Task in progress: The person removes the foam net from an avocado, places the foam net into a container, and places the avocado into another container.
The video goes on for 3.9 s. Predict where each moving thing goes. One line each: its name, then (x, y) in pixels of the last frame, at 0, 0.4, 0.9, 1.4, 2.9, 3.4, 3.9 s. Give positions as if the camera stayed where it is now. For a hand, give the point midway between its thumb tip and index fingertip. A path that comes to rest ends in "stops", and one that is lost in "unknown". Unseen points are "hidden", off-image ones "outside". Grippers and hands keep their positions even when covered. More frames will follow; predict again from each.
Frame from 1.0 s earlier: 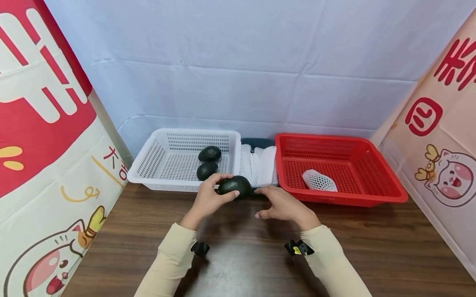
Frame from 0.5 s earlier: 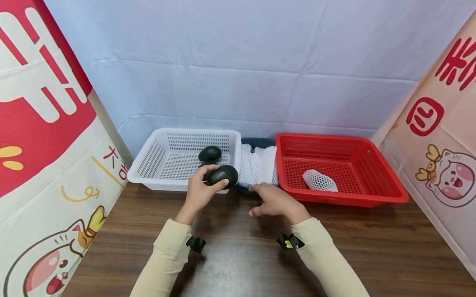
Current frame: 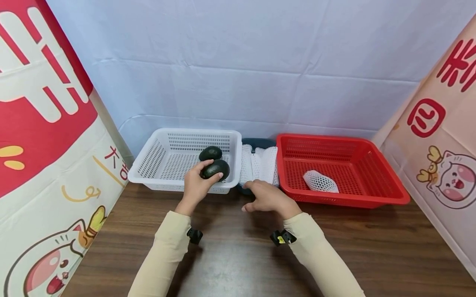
left hand: (223, 167) (225, 169) (225, 170) (231, 177) (255, 189) (259, 189) (271, 193)
right hand: (248, 198) (246, 196) (246, 196) (251, 195) (291, 180) (304, 178) (314, 178)

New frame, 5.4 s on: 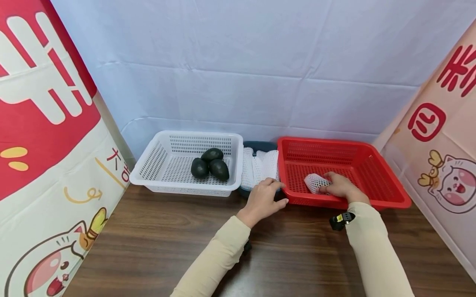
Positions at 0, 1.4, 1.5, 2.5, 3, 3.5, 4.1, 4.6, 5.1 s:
dark green avocado: (321, 185) (319, 185) (318, 184) (324, 174) (325, 169) (326, 167) (320, 172) (311, 178) (301, 184)
white foam net: (317, 183) (314, 182) (314, 182) (319, 172) (320, 166) (321, 164) (315, 167) (306, 174) (296, 180)
left hand: (291, 193) (299, 194) (299, 194) (300, 193) (300, 193) (301, 193) (294, 190) (287, 190) (277, 190)
right hand: (326, 183) (323, 184) (322, 184) (328, 174) (332, 169) (331, 168) (325, 172) (316, 177) (307, 182)

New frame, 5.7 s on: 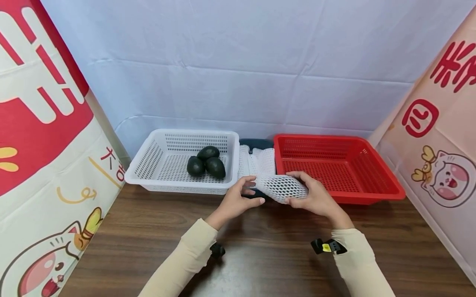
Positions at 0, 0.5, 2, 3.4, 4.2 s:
dark green avocado: (286, 189) (278, 194) (257, 210) (253, 212) (255, 219)
white foam net: (281, 188) (273, 194) (253, 210) (248, 212) (250, 219)
left hand: (265, 188) (258, 191) (253, 206) (247, 208) (248, 215)
right hand: (292, 187) (283, 193) (263, 208) (276, 212) (270, 217)

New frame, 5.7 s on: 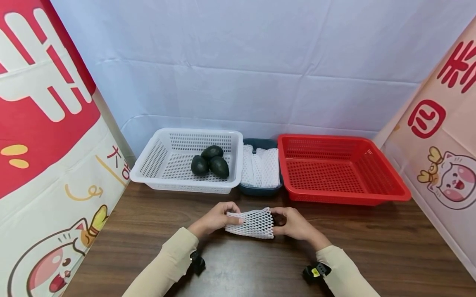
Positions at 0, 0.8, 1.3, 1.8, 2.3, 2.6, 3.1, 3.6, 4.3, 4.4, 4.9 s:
left hand: (246, 219) (242, 219) (242, 219) (253, 219) (261, 223) (262, 225) (260, 224) (255, 223) (258, 225) (259, 225) (261, 227)

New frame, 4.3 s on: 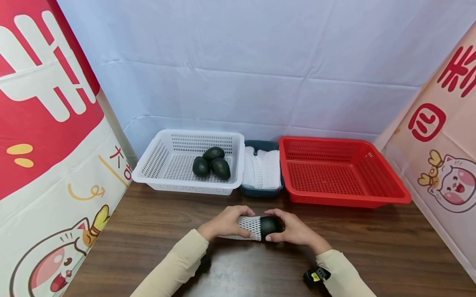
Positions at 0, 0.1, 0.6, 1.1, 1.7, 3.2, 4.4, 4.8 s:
dark green avocado: (267, 227) (266, 228) (266, 227) (268, 226) (275, 223) (286, 221) (305, 220) (311, 219)
white foam net: (246, 228) (247, 228) (247, 229) (245, 227) (234, 223) (237, 214) (256, 195) (255, 184)
left hand: (259, 226) (260, 226) (262, 228) (259, 226) (244, 220) (246, 203) (260, 183) (257, 174)
right hand: (271, 223) (269, 224) (267, 226) (269, 224) (278, 220) (289, 219) (310, 219) (315, 217)

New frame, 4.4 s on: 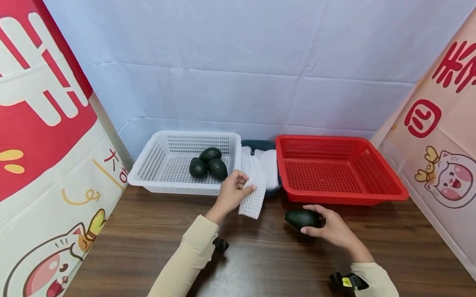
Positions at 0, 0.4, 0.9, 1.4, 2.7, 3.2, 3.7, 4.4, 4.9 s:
dark green avocado: (303, 219) (308, 218) (318, 215) (325, 216) (315, 215) (303, 211) (293, 212) (273, 206) (263, 207)
white foam net: (253, 196) (252, 184) (250, 171) (254, 164) stops
left hand: (257, 184) (254, 175) (254, 166) (256, 159) (259, 167) (257, 180) (254, 191) (259, 197) (263, 200)
right hand: (308, 218) (313, 216) (323, 213) (330, 214) (321, 213) (309, 209) (300, 210) (281, 205) (272, 205)

